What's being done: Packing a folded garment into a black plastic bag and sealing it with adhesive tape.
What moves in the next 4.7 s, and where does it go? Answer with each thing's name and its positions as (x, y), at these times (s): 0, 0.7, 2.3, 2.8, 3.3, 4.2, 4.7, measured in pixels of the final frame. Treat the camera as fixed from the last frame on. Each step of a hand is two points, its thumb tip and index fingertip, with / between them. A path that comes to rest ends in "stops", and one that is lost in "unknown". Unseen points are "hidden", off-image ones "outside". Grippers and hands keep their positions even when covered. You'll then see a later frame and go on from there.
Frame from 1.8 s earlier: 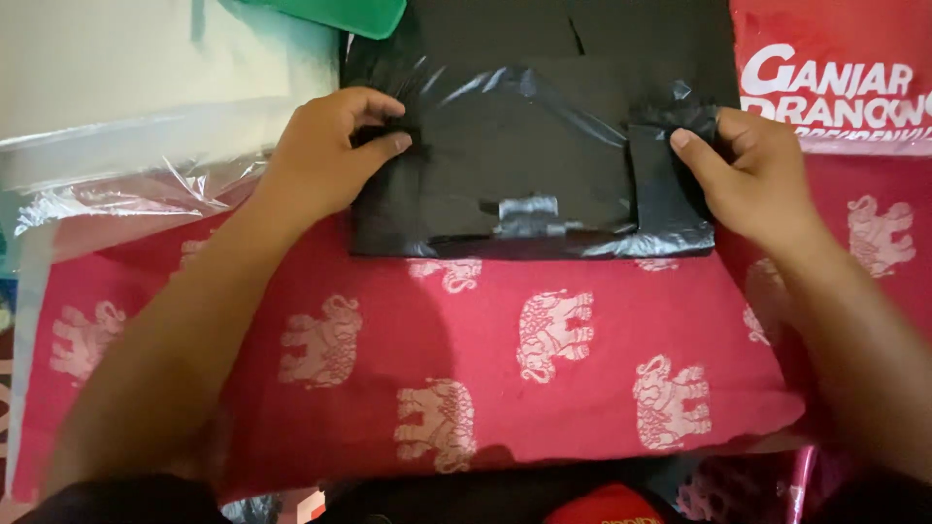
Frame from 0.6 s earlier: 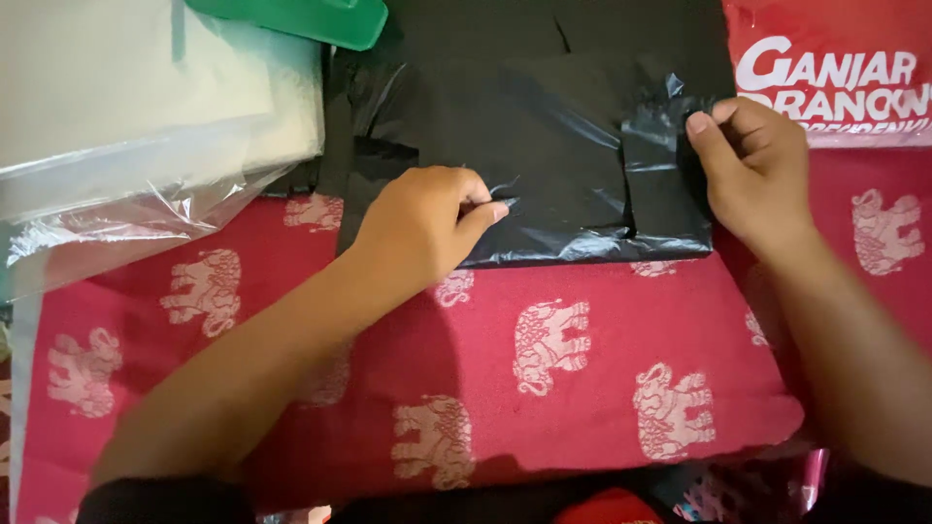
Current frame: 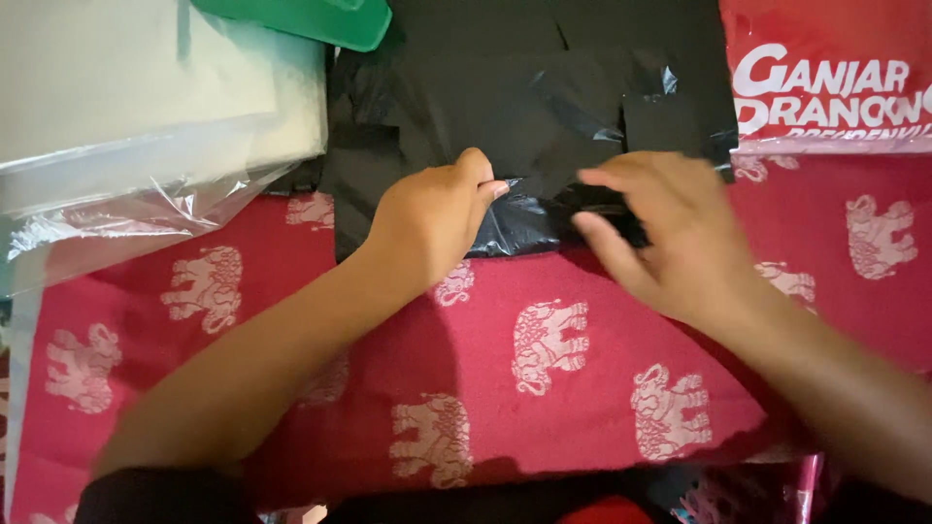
black plastic bag package: (521, 160) (513, 155) (484, 159) (479, 157) (478, 155) (501, 162) (512, 162)
strip of clear adhesive tape: hidden hidden hidden hidden outside (456, 93) (523, 188)
left hand: (499, 189)/(470, 193) (546, 233)/(528, 205) (543, 278)/(521, 208) (519, 276)/(525, 208) (532, 281)/(526, 209) (549, 286)/(524, 211) (548, 288)/(523, 213)
right hand: (592, 217)/(595, 173) (532, 192)/(532, 188) unknown

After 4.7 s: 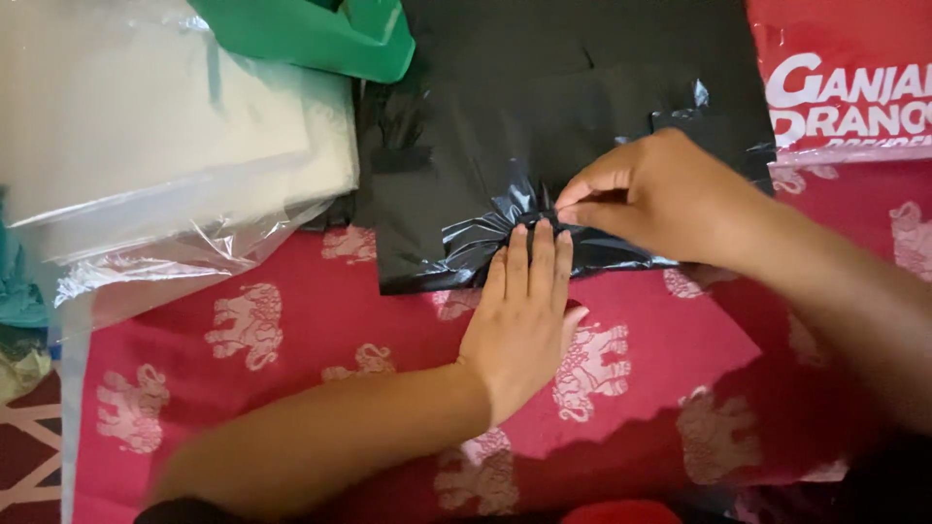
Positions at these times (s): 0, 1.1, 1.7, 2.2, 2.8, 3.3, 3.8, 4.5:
black plastic bag package: (542, 180) (536, 180) (540, 179) (549, 174) (562, 181) (555, 189) (534, 230) (527, 235)
strip of clear adhesive tape: (556, 208) (532, 194) (536, 187) (543, 177) hidden hidden hidden hidden
left hand: (584, 304)/(556, 231) (584, 304)/(557, 232) (583, 302)/(554, 227) (586, 302)/(557, 224) (592, 306)/(555, 221) (561, 292)/(549, 210) (435, 393)/(434, 339) (469, 423)/(497, 377)
right hand: (582, 214)/(567, 204) (558, 223)/(526, 165) (540, 210)/(575, 155) (563, 198)/(582, 169) (681, 83)/(690, 60) (708, 112)/(706, 108) (698, 394)/(678, 290) (649, 381)/(614, 343)

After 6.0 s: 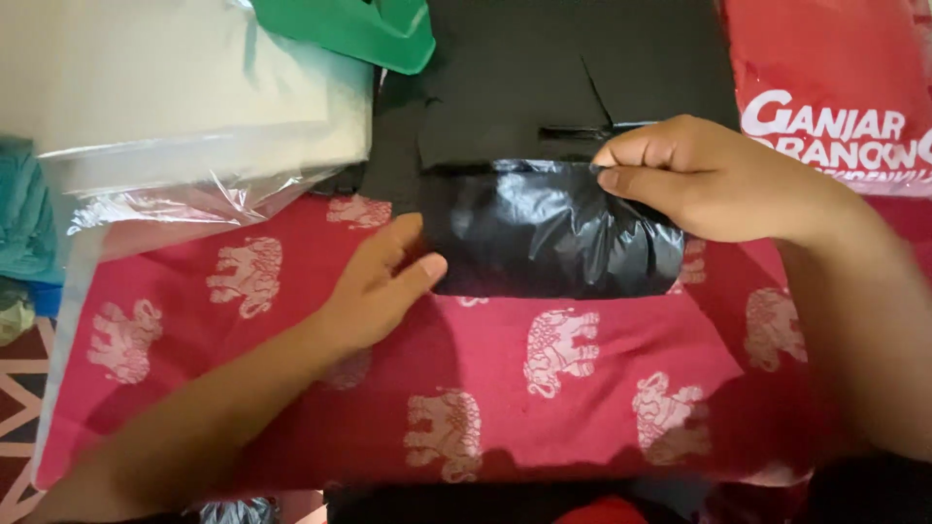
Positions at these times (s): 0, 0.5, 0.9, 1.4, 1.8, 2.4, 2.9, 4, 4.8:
black plastic bag package: (548, 211) (542, 278) (541, 272) (538, 268) (530, 281) (536, 309) (536, 323) (550, 241) (547, 233)
left hand: (433, 268)/(453, 227) (500, 414)/(524, 337) (509, 378)/(541, 363) (506, 409)/(539, 380) (475, 416)/(530, 388) (423, 397)/(509, 273) (506, 273)/(527, 228) (401, 107)/(522, 164) (503, 170)/(490, 131)
right hand: (615, 180)/(618, 217) (664, 333)/(640, 326) (677, 452)/(650, 355) (638, 423)/(610, 360) (611, 451)/(562, 373) (622, 426)/(585, 401) (584, 420)/(578, 406) (598, 210)/(593, 190) (575, 209)/(575, 185)

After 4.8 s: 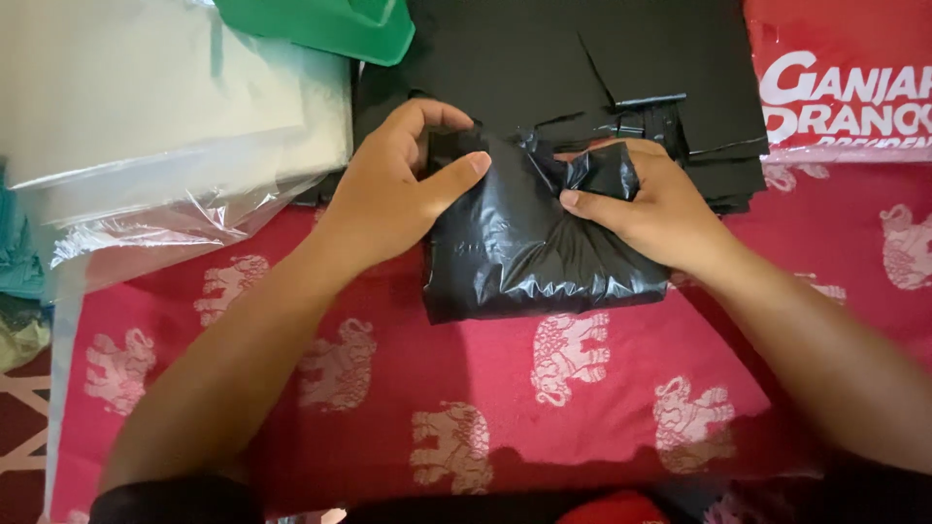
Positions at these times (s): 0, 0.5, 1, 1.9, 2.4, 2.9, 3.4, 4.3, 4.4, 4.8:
left hand: (486, 172)/(472, 130) (370, 117)/(453, 147) (434, 169)/(440, 185) (435, 181)/(433, 153) (435, 179)/(428, 140) (441, 178)/(435, 138) (543, 243)/(492, 159) (529, 238)/(497, 173) stops
right hand: (568, 208)/(567, 182) (581, 208)/(577, 164) (579, 190)/(578, 183) (549, 285)/(540, 182) (498, 320)/(505, 176) (495, 313)/(501, 186) (493, 310)/(510, 170) (513, 310)/(531, 172) stops

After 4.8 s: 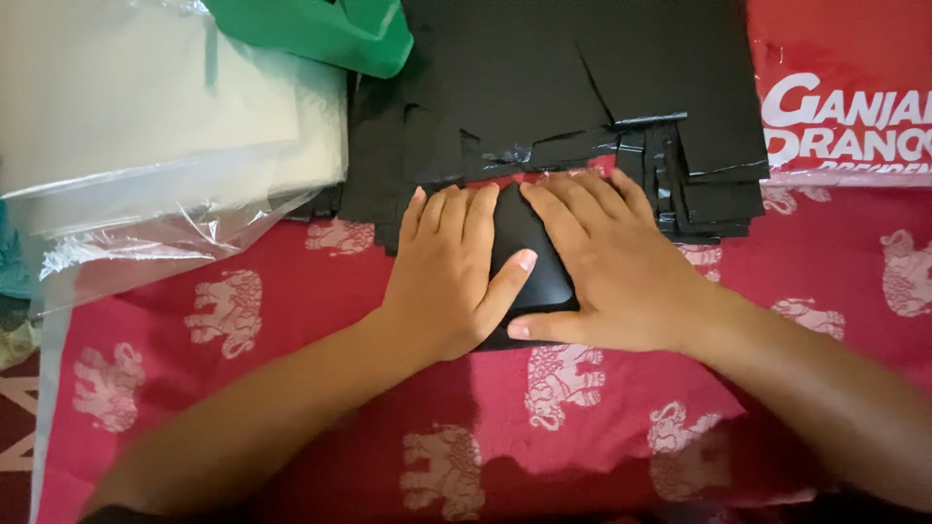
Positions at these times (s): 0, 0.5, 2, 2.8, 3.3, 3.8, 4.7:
left hand: (526, 261)/(498, 190) (528, 297)/(509, 181) (509, 342)/(514, 217) (508, 334)/(511, 231) (507, 340)/(510, 230) (531, 341)/(492, 193) (432, 245)/(390, 241)
right hand: (516, 330)/(531, 189) (540, 358)/(545, 174) (567, 353)/(531, 222) (562, 341)/(535, 231) (560, 337)/(535, 234) (531, 369)/(526, 204) (604, 221)/(618, 211)

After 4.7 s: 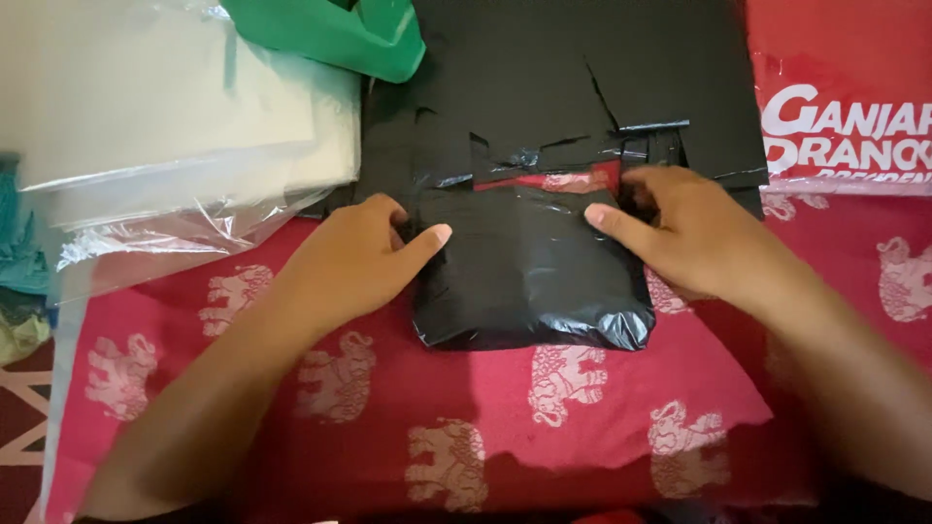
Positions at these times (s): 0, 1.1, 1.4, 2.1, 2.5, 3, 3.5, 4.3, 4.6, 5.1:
black plastic bag package: (530, 266) (537, 244) (530, 236) (527, 237) (516, 257) (514, 258) (503, 281) (480, 273) (474, 264) (477, 263)
left hand: (437, 236)/(397, 234) (443, 246)/(455, 207) (433, 215)/(431, 199) (412, 198)/(424, 189) (452, 277)/(438, 161) (463, 253)/(468, 223) (431, 259)/(432, 242) (416, 291)/(421, 267) (422, 287)/(422, 272) (422, 288)/(421, 276)
right hand: (602, 215)/(616, 207) (650, 259)/(639, 208) (653, 243)/(634, 199) (671, 206)/(646, 178) (653, 238)/(622, 203) (573, 281)/(568, 183) (595, 256)/(581, 229) outside outside outside

